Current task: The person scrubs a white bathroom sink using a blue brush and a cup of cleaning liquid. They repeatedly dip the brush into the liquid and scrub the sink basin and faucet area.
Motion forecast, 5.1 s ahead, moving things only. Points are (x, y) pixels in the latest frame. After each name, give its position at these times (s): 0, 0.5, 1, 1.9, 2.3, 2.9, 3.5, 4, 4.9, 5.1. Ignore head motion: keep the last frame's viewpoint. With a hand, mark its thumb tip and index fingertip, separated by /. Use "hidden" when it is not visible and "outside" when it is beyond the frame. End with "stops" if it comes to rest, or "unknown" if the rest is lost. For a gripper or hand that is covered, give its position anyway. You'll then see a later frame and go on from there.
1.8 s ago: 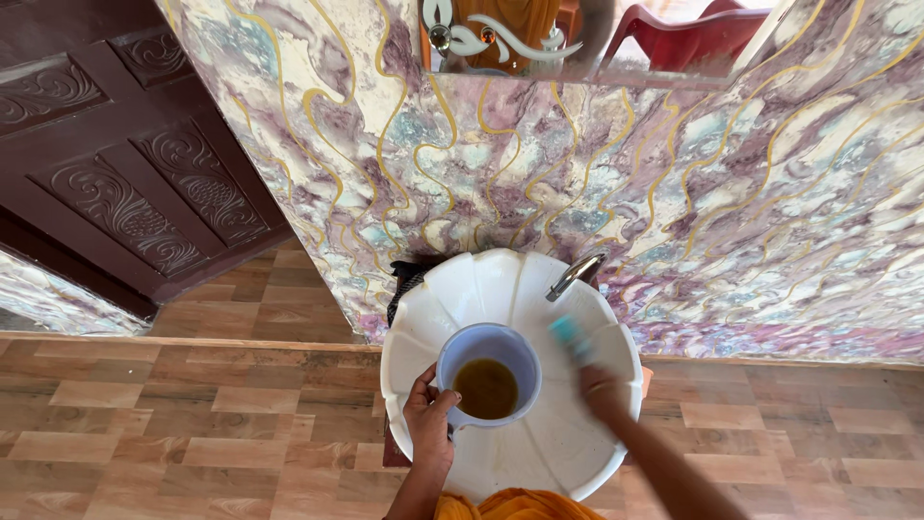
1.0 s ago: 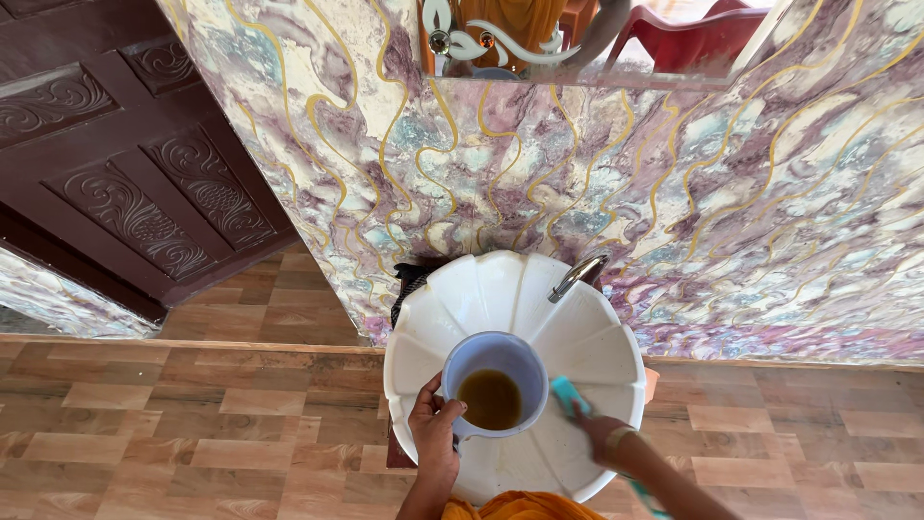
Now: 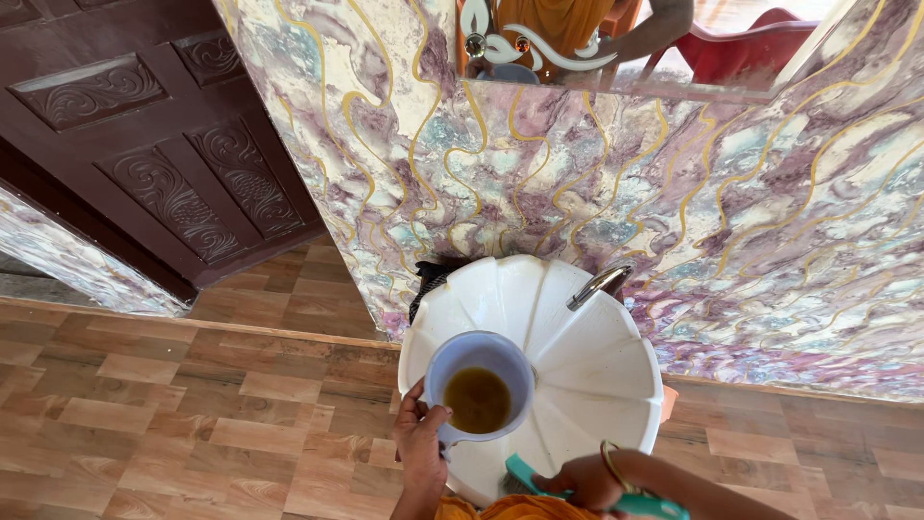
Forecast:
light blue plastic mug: (479, 386) (451, 394) (424, 388) (401, 390) (408, 394) (425, 388) (447, 385) (456, 384) (466, 381) (472, 385)
turquoise scrub brush: (528, 477) (475, 458) (518, 486) (504, 364) (449, 300) (453, 302) (497, 275) (507, 278) (522, 334) (540, 275)
left hand: (446, 411)/(429, 380) (418, 419)/(402, 392) (391, 417)/(372, 391) (367, 424)/(349, 397) (373, 426)/(356, 401) (390, 416)/(373, 393) (414, 410)/(399, 382) (423, 408)/(408, 379) (435, 402)/(419, 374) (440, 406)/(425, 377)
right hand: (570, 504)/(529, 488) (512, 476)/(487, 447) (471, 466)/(462, 448) (522, 408)/(508, 365) (465, 346)/(456, 306) (470, 347)/(462, 308) (508, 319)/(502, 278) (519, 328)/(513, 284) (532, 371)/(525, 330) (542, 325)/(545, 282)

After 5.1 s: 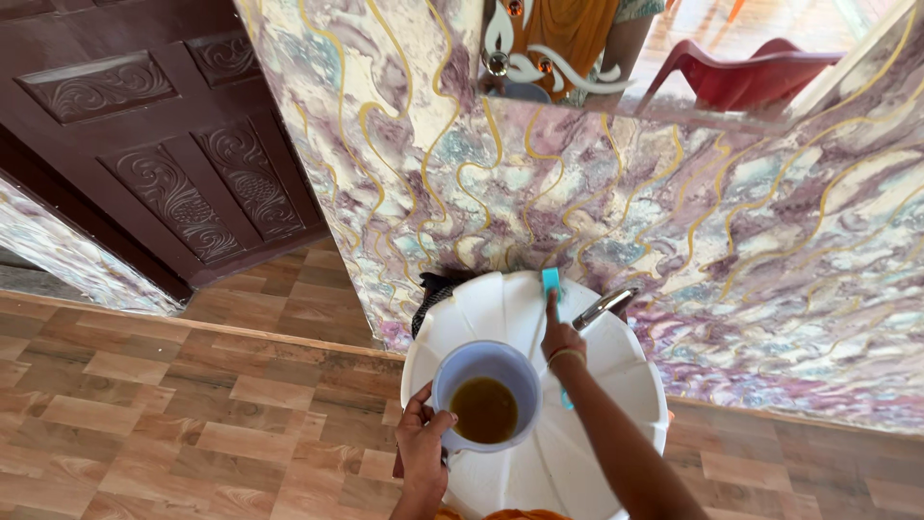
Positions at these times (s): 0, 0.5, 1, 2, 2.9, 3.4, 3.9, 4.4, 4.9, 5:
light blue plastic mug: (485, 396) (488, 397) (502, 400) (508, 402) (508, 402) (504, 403) (509, 398) (509, 399) (503, 407) (502, 405)
turquoise scrub brush: (552, 285) (564, 295) (583, 308) (597, 331) (577, 506) (581, 505) outside outside (625, 400) (572, 422)
left hand: (453, 416)/(437, 385) (455, 417)/(439, 384) (468, 417)/(455, 385) (473, 417)/(458, 384) (474, 419)/(459, 385) (471, 419)/(456, 387) (473, 416)/(460, 383) (474, 416)/(459, 382) (468, 423)/(454, 390) (467, 423)/(453, 390)
right hand: (552, 335)/(557, 292) (573, 343)/(571, 300) (596, 345)/(587, 312) (604, 379)/(601, 356) (563, 447)/(559, 434) (556, 452)/(553, 439) (558, 459)/(558, 446) (563, 447)/(557, 433) (649, 449)/(612, 429) (610, 453)/(572, 433)

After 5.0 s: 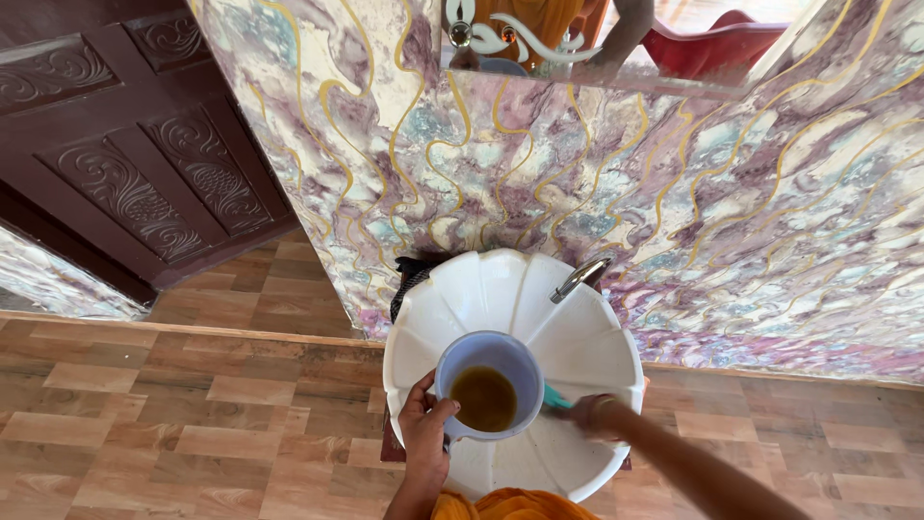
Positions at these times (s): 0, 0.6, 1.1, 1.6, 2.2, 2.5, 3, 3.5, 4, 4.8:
light blue plastic mug: (488, 386) (481, 387) (470, 380) (450, 371) (417, 374) (413, 376) (396, 379) (390, 385) (395, 381) (404, 382)
turquoise scrub brush: (556, 399) (544, 386) (544, 432) (509, 447) (503, 361) (515, 471) (491, 449) (441, 321) (461, 335) (490, 266)
left hand: (455, 406)/(439, 375) (447, 407)/(430, 376) (439, 403)/(419, 373) (418, 400)/(398, 373) (388, 409)/(366, 382) (384, 413)/(362, 387) (365, 418)/(343, 393) (356, 423)/(335, 400) (362, 417)/(342, 393) (370, 419)/(351, 394)
right hand: (594, 425)/(556, 409) (565, 415)/(545, 400) (590, 459)/(565, 455) (564, 459)/(542, 455) (525, 416)/(506, 391) (478, 440)/(460, 431) (467, 428)/(464, 416) (449, 367)/(444, 360) (477, 366)/(472, 358) (485, 301)/(483, 297)

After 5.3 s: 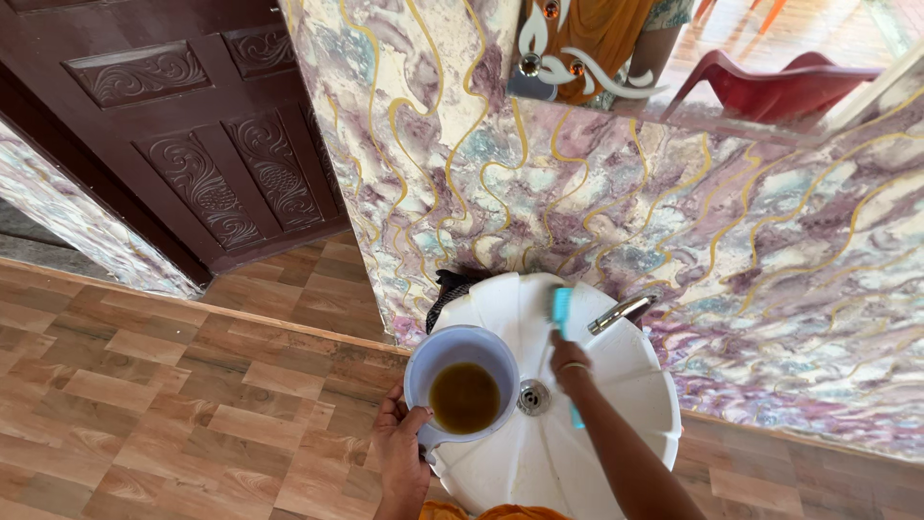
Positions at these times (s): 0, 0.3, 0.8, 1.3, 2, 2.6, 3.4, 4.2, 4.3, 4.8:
light blue plastic mug: (462, 384) (463, 387) (463, 385) (477, 383) (487, 386) (488, 388) (497, 403) (506, 405) stops
turquoise scrub brush: (562, 311) (501, 340) (532, 362) (533, 351) (539, 345) (556, 356) (627, 339) (555, 378) (607, 350) (576, 375)
left hand: (426, 410)/(411, 381) (429, 414)/(414, 386) (429, 412)/(415, 383) (443, 405)/(428, 375) (455, 405)/(440, 376) (454, 407)/(438, 378) (463, 421)/(448, 389) (470, 420)/(456, 388) stops
right hand: (557, 359)/(553, 339) (518, 386)/(510, 367) (536, 394)/(533, 372) (526, 387)/(530, 364) (537, 372)/(538, 359) (567, 393)/(561, 376) (620, 371)/(620, 368) (572, 416)/(573, 412) (617, 401)/(620, 394) (579, 416)/(583, 414)

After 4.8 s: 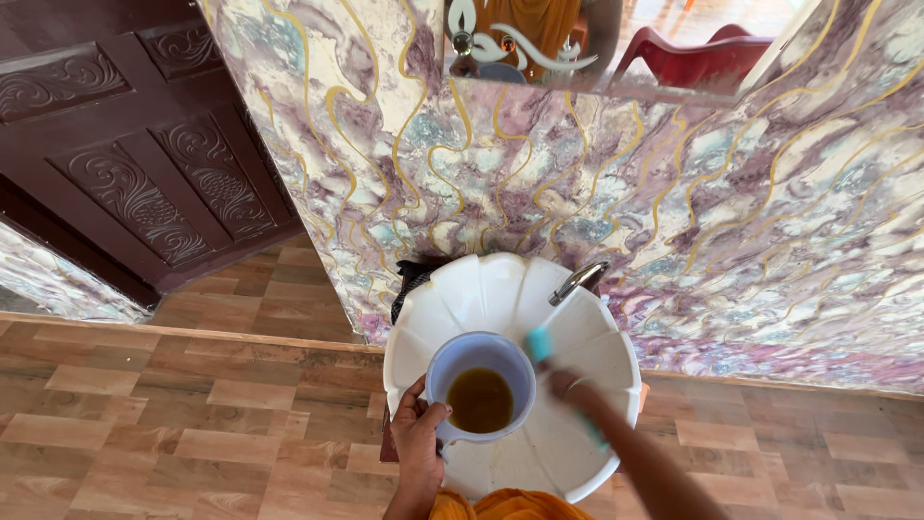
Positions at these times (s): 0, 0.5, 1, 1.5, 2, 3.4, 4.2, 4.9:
light blue plastic mug: (479, 386) (481, 381) (476, 388) (464, 385) (469, 389) (461, 383) (447, 369) (475, 385)
turquoise scrub brush: (541, 348) (596, 472) (573, 426) (551, 384) (589, 366) (595, 441) (472, 440) (569, 423)
left hand: (446, 406)/(430, 377) (446, 403)/(431, 375) (444, 407)/(427, 378) (434, 408)/(417, 380) (437, 412)/(420, 382) (429, 407)/(411, 379) (417, 396)/(398, 371) (440, 410)/(421, 379)
right hand: (548, 387)/(552, 384) (544, 409)/(543, 405) (535, 411)/(529, 401) (565, 417)/(557, 400) (599, 404)/(586, 379) (529, 423)/(516, 411) (513, 454)/(488, 445) (513, 399)/(515, 391)

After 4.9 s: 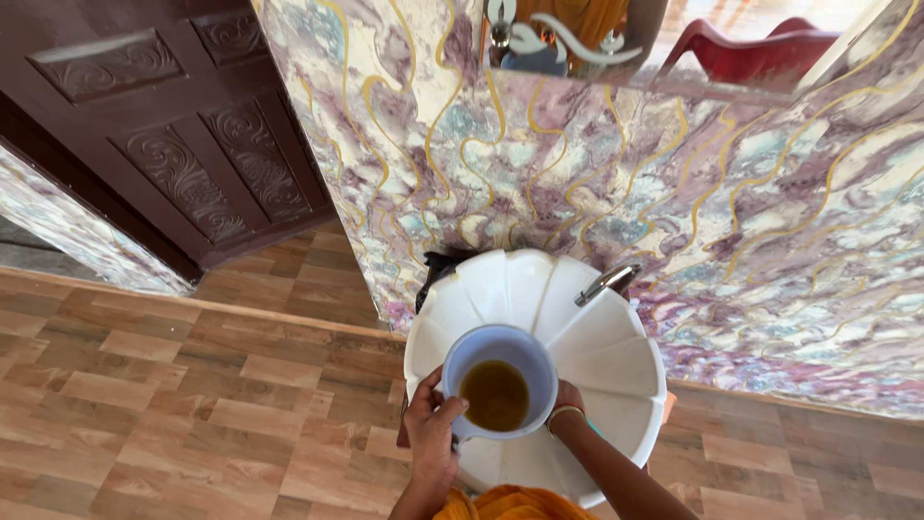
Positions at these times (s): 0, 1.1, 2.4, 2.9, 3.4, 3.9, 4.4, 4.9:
light blue plastic mug: (500, 381) (466, 373) (491, 367) (499, 364) (497, 368) (508, 373) (516, 374) (514, 378)
turquoise scrub brush: (593, 430) hidden (526, 337) (524, 325) (535, 326) (561, 317) (599, 308) (631, 307)
left hand: (463, 402)/(446, 369) (433, 397)/(420, 371) (460, 384)/(444, 357) (468, 381)/(453, 352) (466, 385)/(452, 355) (475, 385)/(462, 356) (484, 386)/(474, 356) (481, 390)/(469, 360)
right hand: (537, 399)/(540, 392) (527, 384)/(521, 364) (546, 383)/(533, 362) (548, 380)/(534, 340) (545, 371)/(544, 330) (576, 353)/(565, 319) (609, 344)/(598, 312) (634, 350)/(641, 342)

